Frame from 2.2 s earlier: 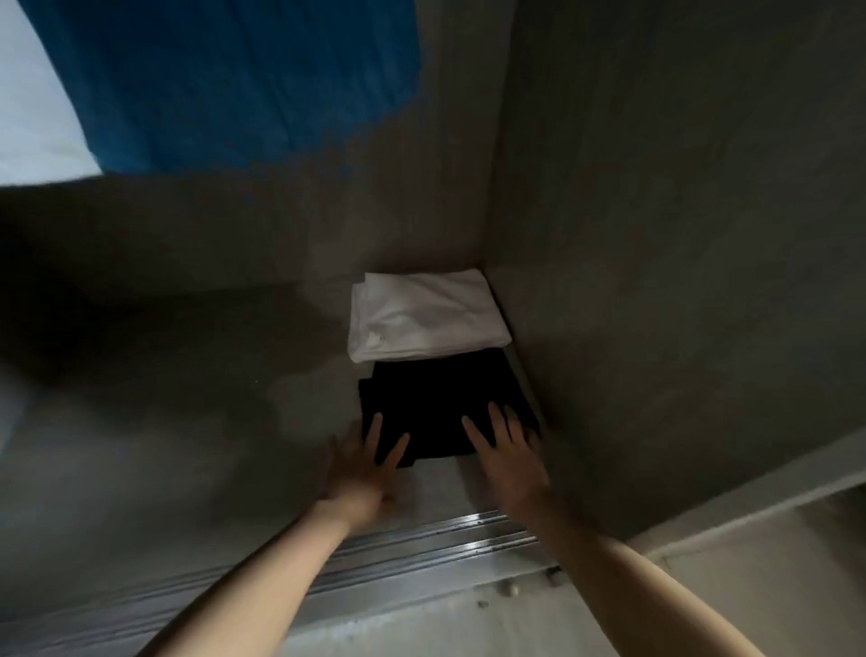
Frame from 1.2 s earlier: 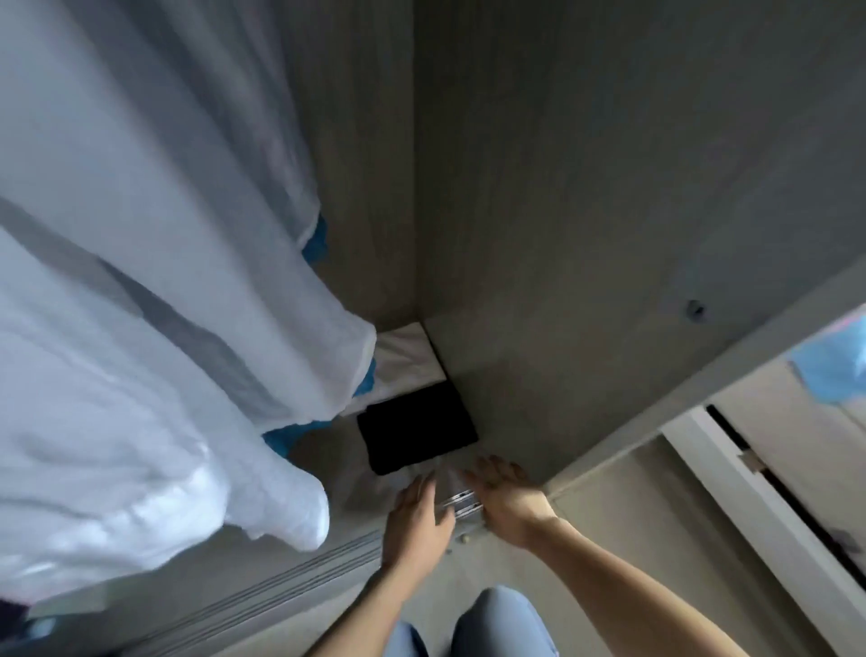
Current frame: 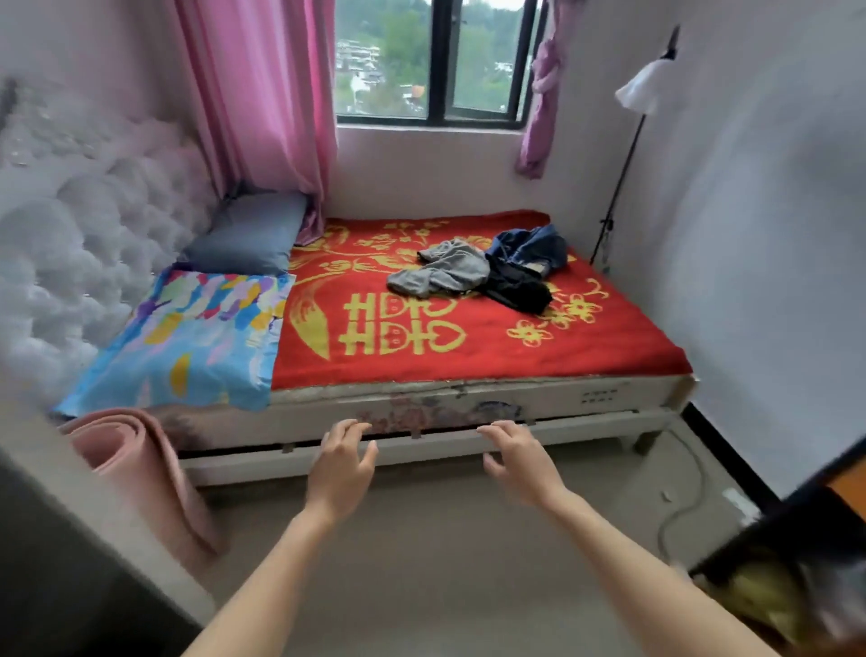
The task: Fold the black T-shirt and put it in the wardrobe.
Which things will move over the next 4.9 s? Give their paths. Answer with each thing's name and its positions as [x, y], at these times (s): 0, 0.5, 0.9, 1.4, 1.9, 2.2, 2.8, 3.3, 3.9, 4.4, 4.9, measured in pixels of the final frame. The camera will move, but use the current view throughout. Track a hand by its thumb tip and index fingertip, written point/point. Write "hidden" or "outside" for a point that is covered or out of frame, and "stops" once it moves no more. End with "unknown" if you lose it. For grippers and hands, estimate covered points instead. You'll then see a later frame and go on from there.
plain black T-shirt: hidden outside outside outside hidden hidden outside [680, 450] [461, 313] [483, 264] [491, 280]
left hand: [371, 441]/[367, 423] outside outside outside outside outside outside [589, 371]/[602, 369] [425, 279]/[425, 275] [446, 235]/[446, 232] [482, 268]/[471, 267]
right hand: [486, 449]/[477, 420] outside outside outside unknown

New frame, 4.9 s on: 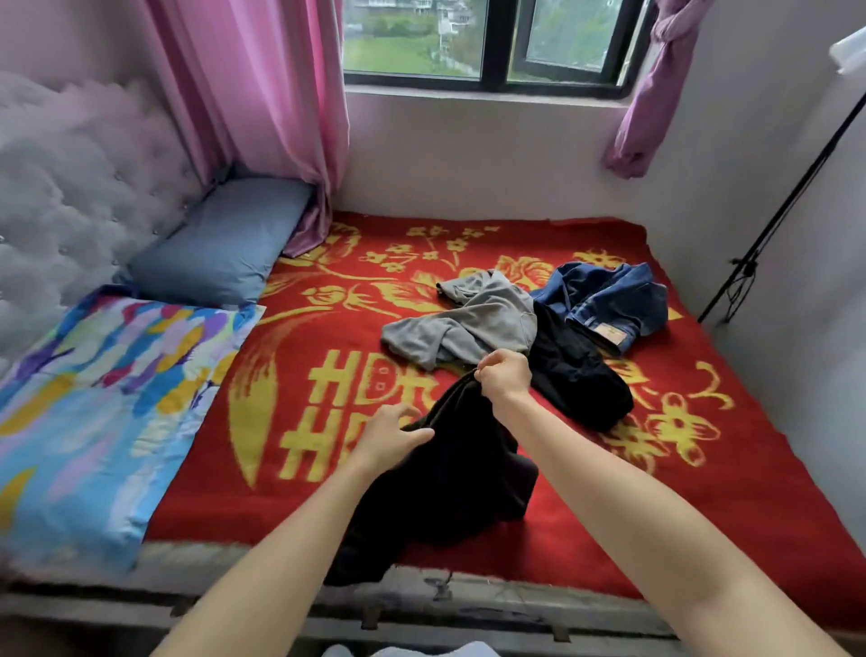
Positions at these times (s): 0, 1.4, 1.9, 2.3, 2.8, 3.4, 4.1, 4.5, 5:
plain black T-shirt: [440, 481] [283, 383] [295, 338] [314, 329] [278, 385] [324, 321] [294, 403] [300, 386] [331, 343]
left hand: [433, 433]/[418, 415] [306, 273]/[307, 273] [280, 337]/[277, 320] [277, 340]/[261, 341] [309, 294]/[308, 295] [338, 360]/[338, 336] [338, 326]/[344, 320] [319, 340]/[308, 290] [295, 358]/[297, 360]
right hand: [484, 376]/[475, 369] [335, 352]/[337, 338] [341, 237]/[319, 229] [432, 210]/[409, 207] [300, 334]/[293, 313] [340, 176]/[331, 181] [357, 340]/[364, 303] [339, 295]/[337, 292] [399, 221]/[395, 216]

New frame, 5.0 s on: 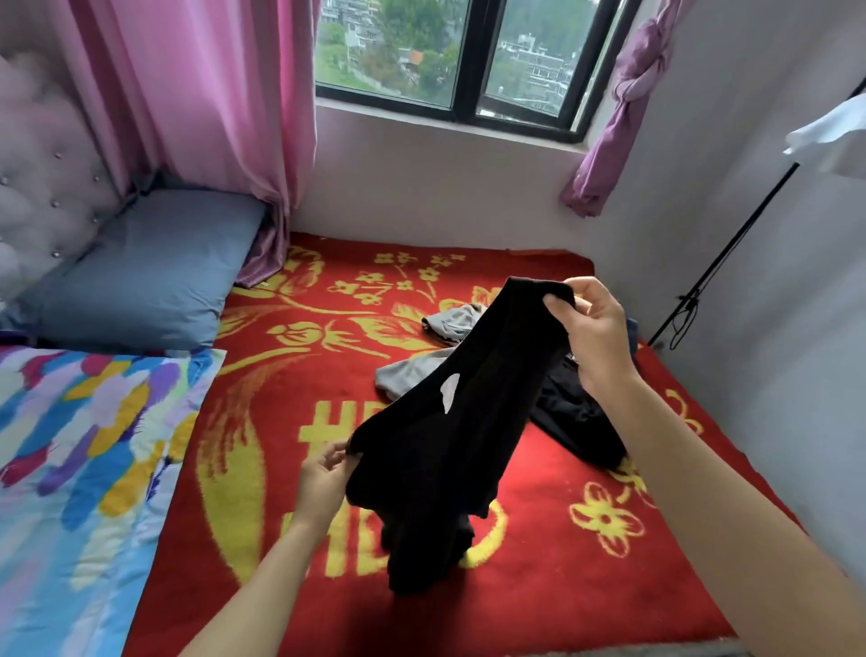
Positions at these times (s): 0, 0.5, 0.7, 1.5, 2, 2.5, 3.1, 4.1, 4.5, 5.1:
plain black T-shirt: [447, 440] [436, 509] [490, 587] outside [428, 612] [358, 517] [355, 528] [352, 550] [350, 537] [355, 569]
left hand: [361, 446]/[363, 449] [298, 412]/[319, 415] [316, 500]/[336, 505] outside/[266, 639] [264, 462]/[283, 440] [301, 490]/[273, 457] outside outside outside [271, 567]/[261, 543]
right hand: [543, 297]/[553, 295] [593, 408]/[607, 420] [629, 472]/[646, 484] [816, 495]/[842, 503] [548, 416]/[576, 426] [437, 469]/[453, 442] [461, 641]/[482, 607] outside [494, 642]/[501, 630] [457, 509]/[469, 518]

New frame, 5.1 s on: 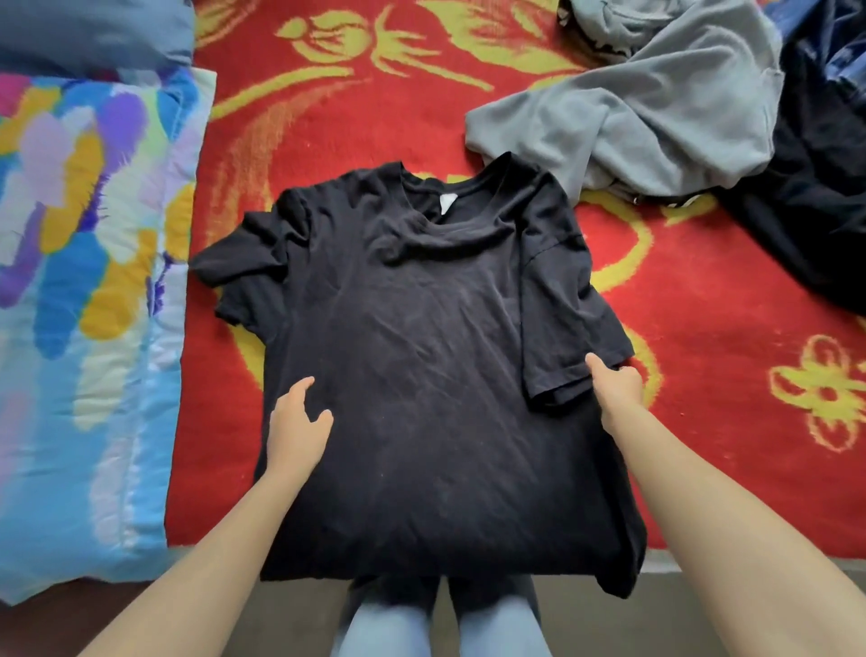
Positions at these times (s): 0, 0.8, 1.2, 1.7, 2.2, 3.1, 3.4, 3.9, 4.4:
plain black T-shirt: [433, 379] [435, 371] [435, 371] [438, 340] [443, 366] [453, 342] [449, 336] [437, 320] [435, 321]
left hand: [323, 408]/[307, 374] [361, 283]/[343, 257] [361, 180]/[344, 150] [349, 147]/[342, 146] [236, 268]/[214, 264] [246, 286]/[230, 281] [209, 322]/[195, 318] [187, 289]/[177, 292] [364, 344]/[348, 291]
right hand: [587, 352]/[600, 363] [628, 198]/[635, 181] [542, 191]/[553, 159] [558, 141]/[562, 136] [428, 285]/[409, 249] [384, 287]/[388, 254] [384, 286]/[387, 253] [379, 272]/[386, 247] [414, 260]/[426, 233]

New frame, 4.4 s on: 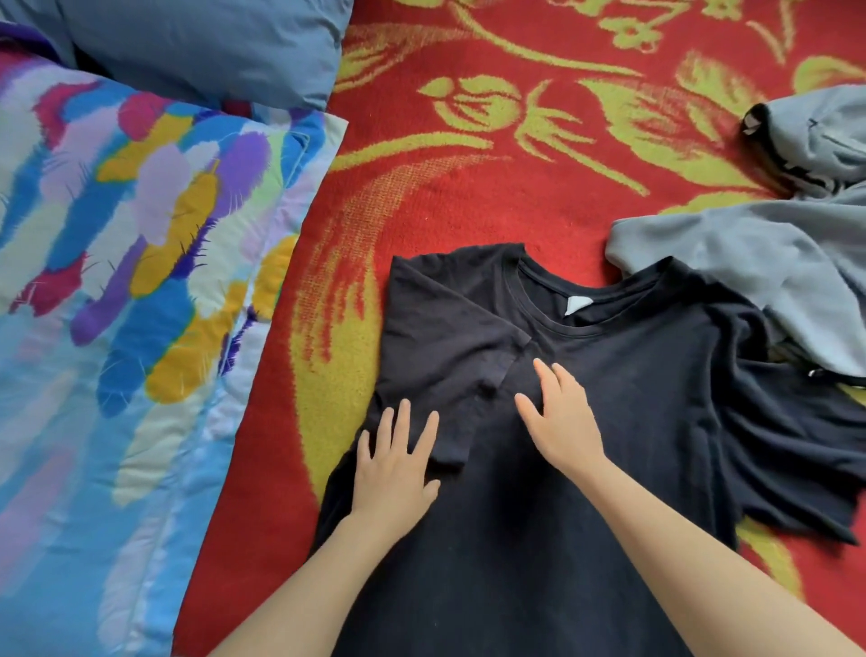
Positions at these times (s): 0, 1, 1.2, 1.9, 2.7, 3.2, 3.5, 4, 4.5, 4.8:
plain black T-shirt: [528, 474] [559, 490] [554, 487] [537, 496] [537, 415] [528, 404] [538, 408] [546, 509] [516, 543] [516, 543]
left hand: [436, 474]/[432, 406] [531, 479]/[516, 421] [536, 402]/[538, 402] [494, 405]/[472, 380] [466, 240]/[462, 241] [464, 249]/[440, 240] [449, 242]/[435, 237] [399, 360]/[425, 348] [418, 492]/[428, 455] [416, 414]/[408, 362]
right hand: [518, 392]/[536, 357] [865, 456]/[858, 469] [620, 511]/[629, 489] [719, 596]/[709, 518] [702, 279]/[702, 276] [676, 276]/[688, 256] [702, 285]/[706, 279] [757, 443]/[741, 428] [647, 530]/[672, 528] [644, 441]/[661, 401]

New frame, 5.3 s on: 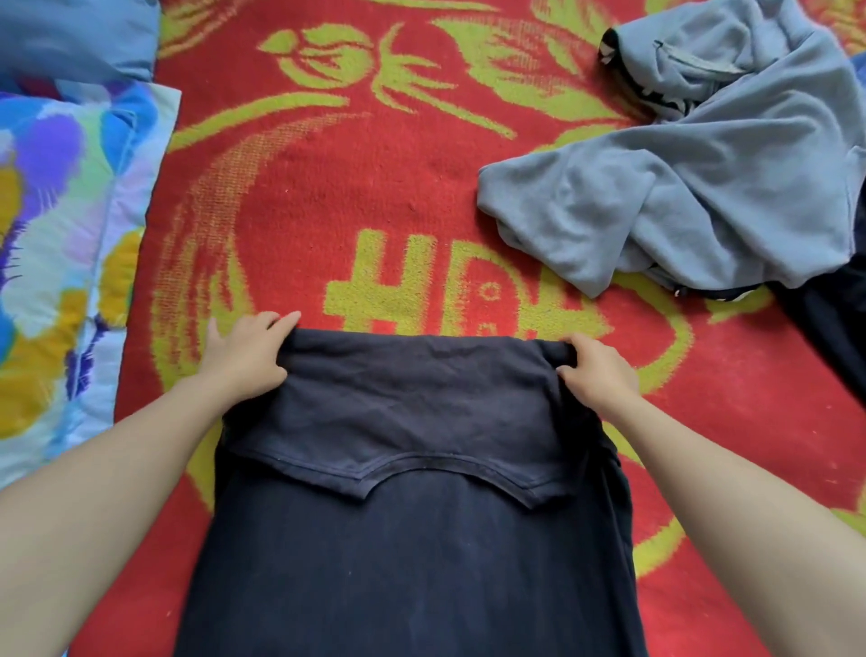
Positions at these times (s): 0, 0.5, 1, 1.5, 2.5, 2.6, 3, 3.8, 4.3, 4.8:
plain black T-shirt: [419, 494] [425, 476] [431, 574] [430, 582] [432, 476] [432, 477] [430, 537] [421, 525] [423, 520] [386, 571]
left hand: [277, 364]/[291, 312] [261, 324]/[236, 319] [232, 574]/[257, 555] [286, 455]/[283, 403] [216, 356]/[218, 357] [204, 360]/[205, 369] [172, 562]/[176, 555] [257, 500]/[231, 444] outside/[413, 576] [411, 601]/[413, 542]
right hand: [565, 365]/[564, 343] [603, 323]/[600, 306] [641, 557]/[615, 542] [599, 428]/[625, 406] [617, 389]/[634, 375] [619, 393]/[640, 378] [695, 562]/[692, 559] [574, 511]/[594, 459] [617, 566]/[636, 538] [510, 580]/[522, 565]

